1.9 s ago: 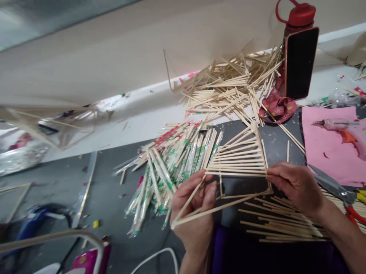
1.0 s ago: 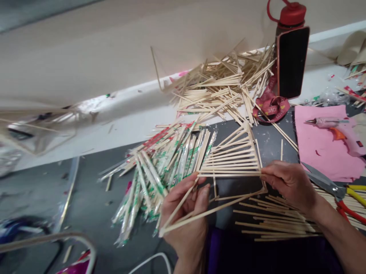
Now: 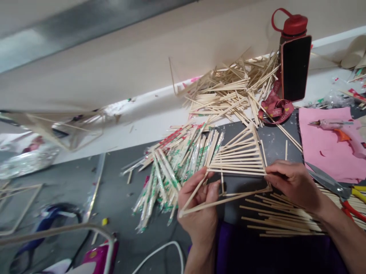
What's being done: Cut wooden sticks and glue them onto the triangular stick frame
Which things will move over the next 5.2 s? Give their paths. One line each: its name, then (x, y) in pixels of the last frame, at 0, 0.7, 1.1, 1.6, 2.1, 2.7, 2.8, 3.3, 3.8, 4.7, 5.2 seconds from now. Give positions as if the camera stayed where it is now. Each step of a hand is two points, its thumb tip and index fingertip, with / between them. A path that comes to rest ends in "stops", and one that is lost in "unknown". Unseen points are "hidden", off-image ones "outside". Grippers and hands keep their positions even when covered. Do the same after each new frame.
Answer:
triangular wooden stick frame: (237, 165) (234, 165) (236, 164) (235, 165) (237, 166) (236, 165) (236, 164) (238, 163) (241, 164) (243, 158) (241, 157)
left hand: (215, 181)/(202, 176) (213, 182)/(202, 177) (214, 180)/(202, 175) (214, 181)/(202, 174) (214, 182)/(203, 175) (214, 182)/(204, 176) (215, 182)/(204, 175) (211, 215)/(198, 203) (243, 186)/(240, 175) (264, 168)/(258, 164) (263, 166)/(259, 166)
right hand: (266, 175)/(264, 180) (269, 177)/(264, 183) (268, 177)/(264, 183) (267, 174)/(264, 183) (268, 176)/(263, 183) (267, 175)/(262, 182) (267, 175)/(262, 182) (267, 176)/(263, 182) (269, 171)/(264, 174) (271, 167)/(264, 169) (270, 168)/(263, 169)

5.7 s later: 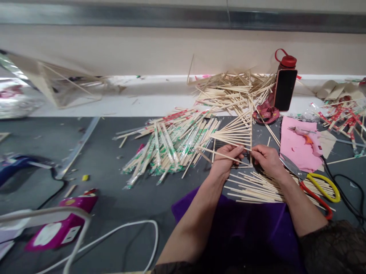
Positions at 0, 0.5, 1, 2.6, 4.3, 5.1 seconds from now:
pink hot glue gun: (309, 136) (309, 136) (309, 136) (309, 136) hidden (347, 118)
right hand: (251, 151)/(249, 157) (251, 153)/(247, 155) (250, 151)/(247, 157) (318, 147)/(310, 147) unknown

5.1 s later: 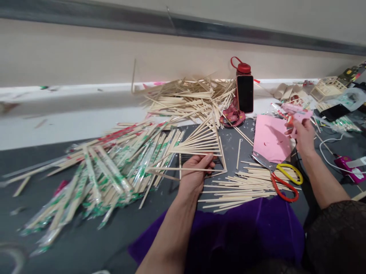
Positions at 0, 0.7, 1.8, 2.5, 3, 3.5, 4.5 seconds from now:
pink hot glue gun: (296, 113) (252, 155) (249, 153) (250, 152) (268, 144) (283, 131) (274, 135)
right hand: (292, 120)/(293, 120) (251, 166)/(251, 171) (249, 163)/(255, 176) (250, 163)/(256, 175) (267, 144)/(266, 147) (288, 124)/(282, 129) (280, 137)/(282, 140)

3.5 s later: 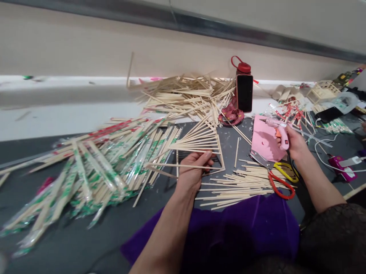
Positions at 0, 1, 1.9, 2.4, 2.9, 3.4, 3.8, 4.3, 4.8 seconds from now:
pink hot glue gun: (280, 131) (271, 135) stops
left hand: (215, 152)/(212, 154) (214, 152)/(212, 156) (213, 152)/(212, 156) (212, 152)/(213, 156) (212, 152)/(213, 157) (212, 153)/(211, 158) (211, 152)/(211, 158) (211, 153)/(212, 158) (207, 155)/(211, 156)
right hand: (285, 124)/(279, 129) (277, 137)/(279, 139) (218, 156)/(214, 160) (218, 157)/(211, 159) (216, 162)/(212, 162) (219, 156)/(211, 157) (216, 155)/(212, 158) (217, 155)/(213, 161) (217, 156)/(214, 161)

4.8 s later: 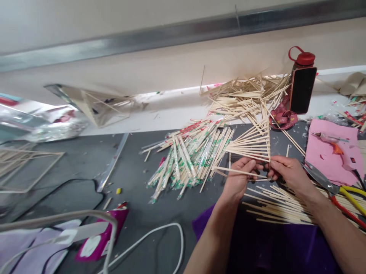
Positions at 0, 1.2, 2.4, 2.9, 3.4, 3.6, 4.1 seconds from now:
triangular wooden stick frame: (248, 152) (243, 157) stops
left hand: (259, 161)/(261, 160) (225, 167)/(215, 151) (223, 157)/(218, 153) stops
right hand: (268, 162)/(263, 165) (263, 169)/(262, 177) (262, 171)/(261, 179) (263, 169)/(263, 178) stops

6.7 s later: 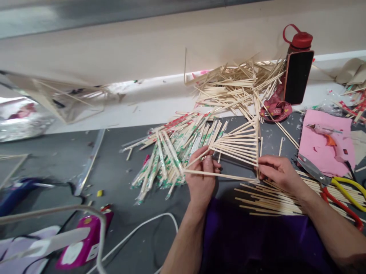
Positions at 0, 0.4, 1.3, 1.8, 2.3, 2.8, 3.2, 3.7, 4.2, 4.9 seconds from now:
triangular wooden stick frame: (234, 152) (234, 152) (233, 153) (235, 153) (235, 153) (239, 148) (241, 145) (243, 142) (245, 142) (246, 140)
left hand: (210, 155)/(208, 148) (210, 156)/(208, 145) (211, 155)/(206, 145) (211, 156)/(208, 148) (211, 156)/(208, 149) (219, 165)/(215, 157) (224, 167)/(227, 166) (228, 165)/(232, 165) (229, 164)/(233, 164) (231, 161)/(234, 160)
right hand: (258, 168)/(252, 170) (256, 169)/(254, 176) (258, 171)/(251, 171) (256, 170)/(253, 174) (256, 172)/(253, 175) (258, 168)/(259, 176) (263, 160)/(259, 159) (274, 176)/(273, 179) (274, 176)/(270, 176) (229, 226)/(243, 217)

